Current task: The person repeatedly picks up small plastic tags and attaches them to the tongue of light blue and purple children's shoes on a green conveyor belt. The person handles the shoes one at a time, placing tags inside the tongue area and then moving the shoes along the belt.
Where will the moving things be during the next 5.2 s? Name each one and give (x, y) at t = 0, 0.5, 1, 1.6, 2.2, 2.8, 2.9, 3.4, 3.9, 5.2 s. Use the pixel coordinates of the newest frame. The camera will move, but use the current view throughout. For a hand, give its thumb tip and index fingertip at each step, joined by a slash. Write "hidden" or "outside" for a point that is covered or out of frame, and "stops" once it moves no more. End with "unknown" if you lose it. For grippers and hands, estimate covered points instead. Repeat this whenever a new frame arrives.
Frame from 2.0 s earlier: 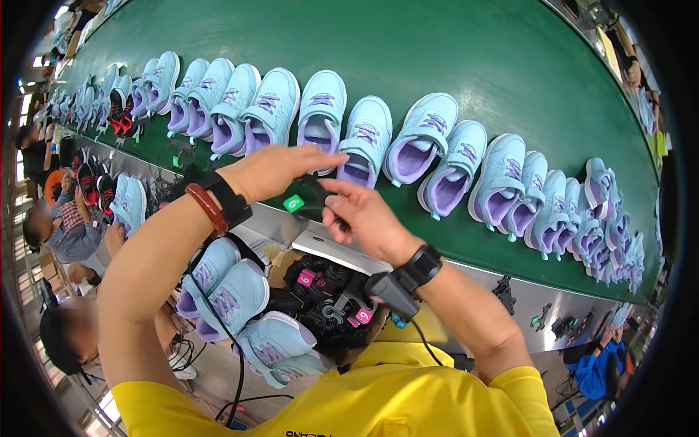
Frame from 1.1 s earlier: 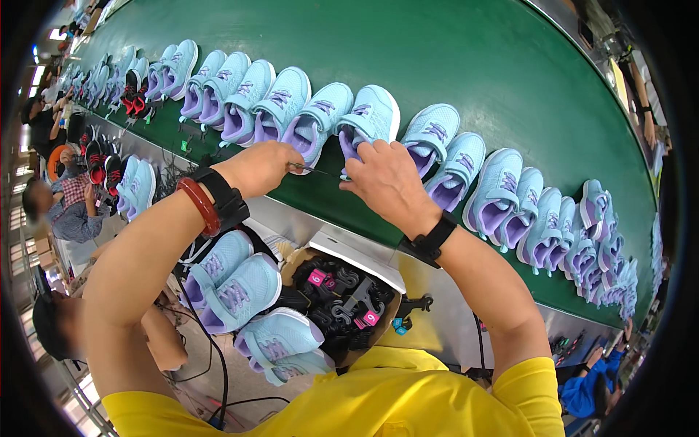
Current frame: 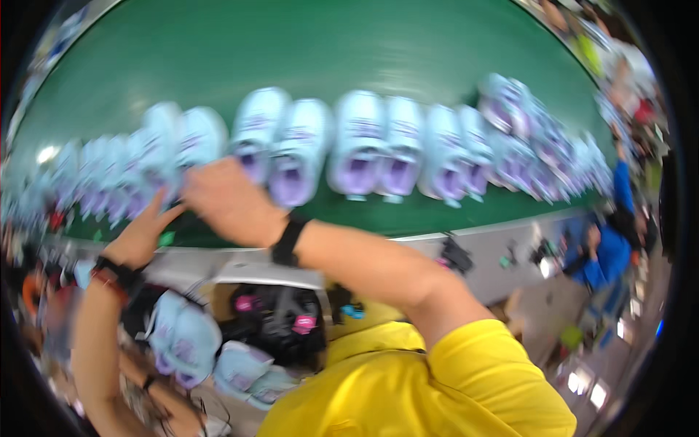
light blue and purple shoe: (200, 142) (184, 159) stops
light blue and purple shoe: (259, 131) (259, 131) (253, 148) (254, 150) (244, 159) (228, 172) (233, 157) hidden hidden hidden
light blue and purple shoe: (299, 151) (299, 151) (299, 151) (299, 151) (300, 146) (285, 141) (291, 129) hidden hidden hidden
black hanger with green tag: (508, 256) (517, 252) (511, 232) (277, 241) (263, 225) (260, 226) (251, 221) (217, 238) hidden hidden
bunch of black hangers with green tags: (543, 252) (543, 252) (543, 252) (543, 252) (543, 252) (543, 252) (546, 251) (563, 246) (542, 229) (556, 257)
left hand: (148, 238)/(178, 210) (215, 204)/(220, 175) (245, 204)/(253, 190) (258, 206)/(261, 192) (233, 228)/(254, 211) (231, 234)/(246, 219) (225, 232)/(241, 214) (185, 203)/(219, 176) (533, 246)/(522, 224) (538, 270)/(531, 263)
right hand: (202, 209)/(195, 199) (507, 259)/(518, 247) (502, 241)/(502, 231) (284, 243)/(280, 219) (313, 213)/(312, 203) (285, 206)/(288, 207) (281, 198)/(283, 195) (559, 239)/(564, 244) (536, 238)/(541, 223) (547, 290)/(544, 293)

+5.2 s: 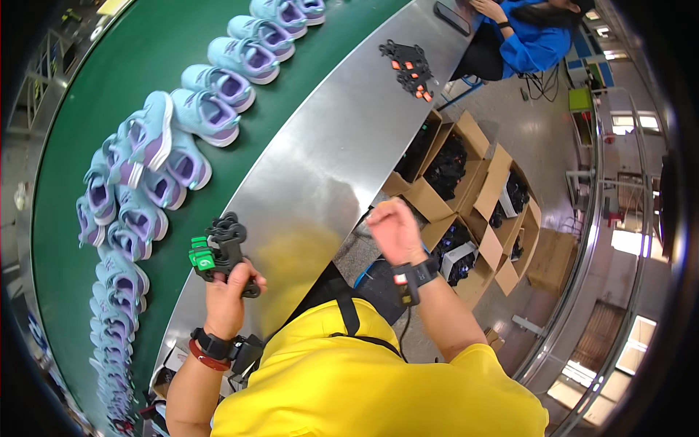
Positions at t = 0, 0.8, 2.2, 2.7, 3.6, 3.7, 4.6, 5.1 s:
light blue and purple shoe: hidden hidden (101, 326) (97, 332) (99, 338) (90, 335) stops
light blue and purple shoe: (105, 312) (105, 312) (105, 312) (105, 312) (97, 304) (94, 307) (91, 322) (91, 322)
bunch of black hangers with green tags: (222, 251) (337, 190) (387, 111) stops
black hanger with green tag: hidden hidden (138, 356) (125, 348) (127, 344) (120, 348) stops
left hand: (247, 266)/(246, 257) (334, 229)/(308, 195) (129, 342)/(126, 337) (131, 351)/(128, 341) (132, 357)/(130, 341) (127, 360)/(122, 343) (141, 334)/(128, 320) (139, 324)/(133, 316)
right hand: (392, 202)/(391, 210) (326, 198)/(312, 194) (136, 352)/(142, 356) (117, 331)/(123, 330) (128, 325)/(128, 322) (120, 321)/(118, 320) (363, 133)/(350, 122) (308, 118)/(309, 115)

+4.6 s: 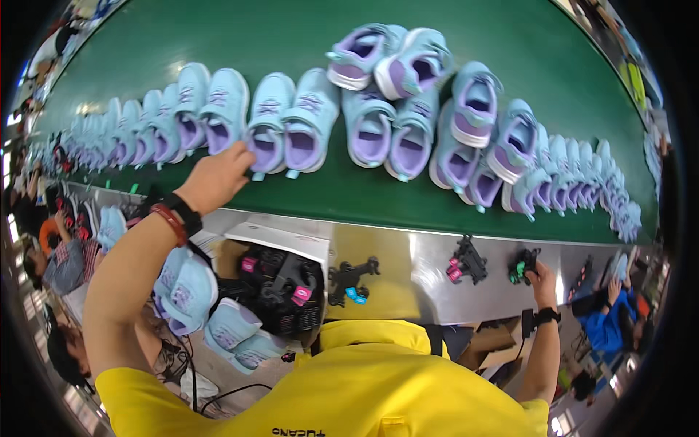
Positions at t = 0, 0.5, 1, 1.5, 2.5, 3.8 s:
light blue and purple shoe: (270, 122) (259, 130) (255, 131) (254, 122) (248, 133) (247, 121)
light blue and purple shoe: (310, 120) (310, 120) (310, 120) (310, 120) (299, 105) (298, 118)
light blue and purple shoe: (369, 126) (369, 126) (369, 126) (369, 126) (369, 126) (355, 120)
black hanger with green tag: hidden (540, 253) (281, 205) (257, 203) (271, 188) hidden
left hand: (241, 183)/(251, 160) (256, 177)/(263, 164) (266, 182)/(267, 169) (254, 181)/(277, 161) (247, 195)/(267, 181) (340, 161)/(350, 149)
right hand: (530, 276)/(532, 262) (544, 255)/(544, 252) (297, 214)/(299, 198) (276, 206)/(268, 198) (305, 167)/(303, 163) (410, 199)/(409, 199)

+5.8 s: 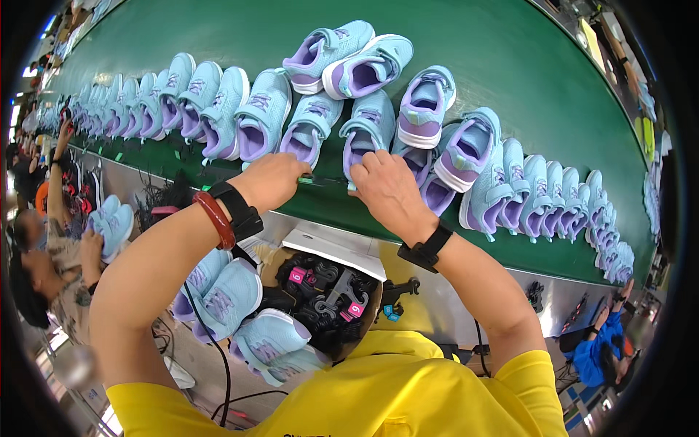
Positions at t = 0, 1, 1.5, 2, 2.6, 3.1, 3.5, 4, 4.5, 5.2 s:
light blue and purple shoe: (368, 131) (363, 127) (358, 127) (353, 131) hidden hidden hidden hidden hidden hidden
pair of light blue and purple shoes: (348, 61) (348, 61) (348, 61) (348, 61) (348, 61) outside (567, 127) (573, 142) stops
pair of light blue and purple shoes: (447, 127) (447, 127) (447, 127) (447, 127) (424, 96) (604, 151) (605, 161) (606, 172) stops
light blue and purple shoe: hidden hidden hidden hidden hidden hidden hidden (421, 135) (381, 126) (375, 134)
black hanger with green tag: (322, 181) (317, 186) (319, 191) (319, 211) (319, 211) (319, 211) hidden hidden hidden hidden
black hanger with green tag: hidden hidden hidden hidden hidden hidden hidden hidden (398, 231) (356, 218)
left hand: (291, 179)/(305, 174) (282, 186)/(295, 179) (290, 189)/(303, 181) (281, 196)/(304, 186) (288, 95)/(297, 65) (366, 2)/outside (568, 141)/(557, 116) (419, 163)/(426, 154) (335, 173)/(357, 164) (344, 181)/(362, 171)
right hand: (358, 189)/(361, 181) (353, 182)/(351, 180) (347, 182)/(348, 177) (356, 189)/(350, 180) (376, 107)/(381, 111) (604, 159)/(610, 155) (584, 254)/(590, 246) (549, 301)/(551, 298) (397, 224)/(389, 227) (354, 219)/(346, 222)

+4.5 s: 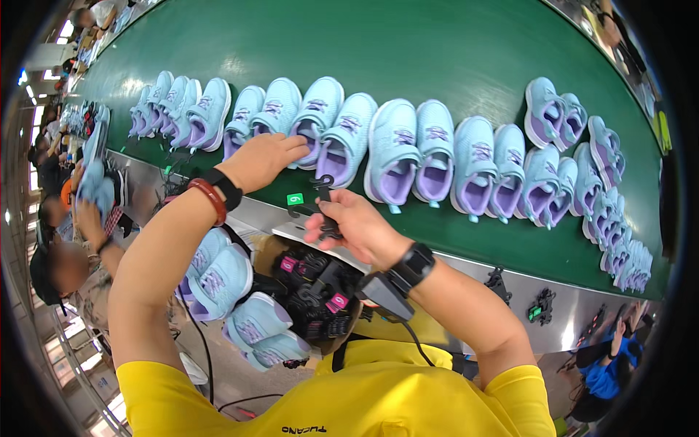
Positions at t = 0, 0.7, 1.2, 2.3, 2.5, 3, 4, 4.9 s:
light blue and purple shoe: (317, 118) (307, 124) (308, 127) (292, 147) (295, 133) (295, 130) (296, 122) (296, 122)
light blue and purple shoe: (346, 139) (346, 139) (346, 139) (339, 135) (347, 129) (342, 130) (327, 133) (327, 133)
light blue and purple shoe: (392, 153) (392, 153) (392, 153) (392, 153) (392, 153) (392, 153) (368, 157) (368, 140)
black hanger with green tag: (319, 205) (280, 192) (283, 193) (291, 196) (284, 191) (282, 189) stops
black hanger with green tag: hidden hidden hidden hidden hidden hidden (388, 242) (369, 238)
left hand: (281, 162)/(299, 153) (288, 168)/(301, 158) (295, 171)/(302, 163) (275, 198)/(293, 190) (265, 196)/(288, 182) (300, 175)/(324, 159) (353, 215)/(360, 204) (354, 213)/(375, 199)
right hand: (322, 200)/(319, 205) (292, 199)/(289, 204) (283, 201)/(282, 205) (333, 199)/(341, 189) (331, 180)/(333, 176) (566, 308)/(579, 296) (391, 238)/(387, 243) (386, 227)/(384, 232)

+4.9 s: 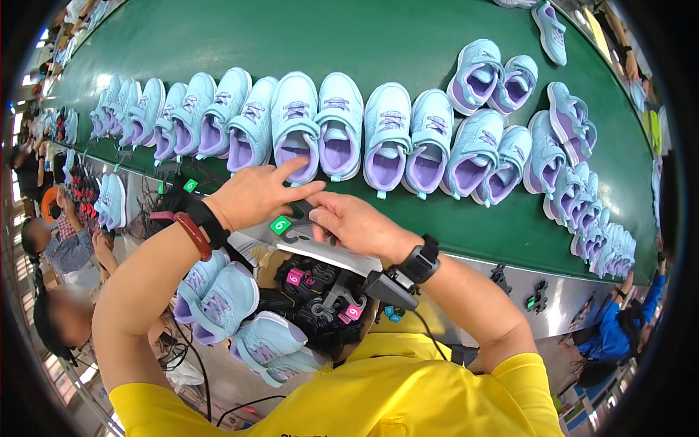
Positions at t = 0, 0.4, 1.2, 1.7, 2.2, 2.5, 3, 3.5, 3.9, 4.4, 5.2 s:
light blue and purple shoe: (295, 126) (286, 131) (274, 120) (249, 110) (248, 117) (248, 117) (248, 117) (248, 117) (248, 117) (248, 117) hidden
light blue and purple shoe: (340, 126) (337, 123) (326, 113) (384, 135) (384, 135) (384, 135) (384, 135) (384, 135) (384, 135) hidden hidden
light blue and purple shoe: (387, 137) (387, 137) (387, 137) (387, 137) (387, 137) (355, 128) (349, 126) (344, 126) (336, 131) (336, 124) hidden
light blue and purple shoe: (429, 142) (429, 142) (429, 142) (429, 142) (429, 142) (429, 142) (429, 142) (391, 121) (390, 131) (384, 116) hidden
black hanger with green tag: (300, 223) (305, 189) (278, 187) (173, 182) (173, 182) (173, 182) (173, 182) hidden hidden hidden hidden
black hanger with green tag: hidden hidden hidden hidden hidden (535, 277) (339, 217) (325, 195) (347, 190) (332, 189) hidden
left hand: (288, 198)/(307, 184) (277, 198)/(293, 185) (261, 186)/(275, 176) (222, 180)/(248, 159) (314, 172)/(326, 166) (322, 177)/(333, 171) (324, 179)/(331, 172) (318, 196)/(343, 182) (312, 191)/(329, 184) (300, 188)/(324, 179) (349, 187)/(396, 161)
right hand: (315, 212)/(315, 217) (347, 179)/(347, 171) (328, 172)/(327, 162) (421, 228)/(429, 227) (535, 302)/(543, 294) (541, 273)/(540, 270) (339, 211)/(339, 214) (386, 176)/(386, 171) (384, 199)/(392, 188) (368, 176)/(371, 174) (565, 279)/(573, 273)

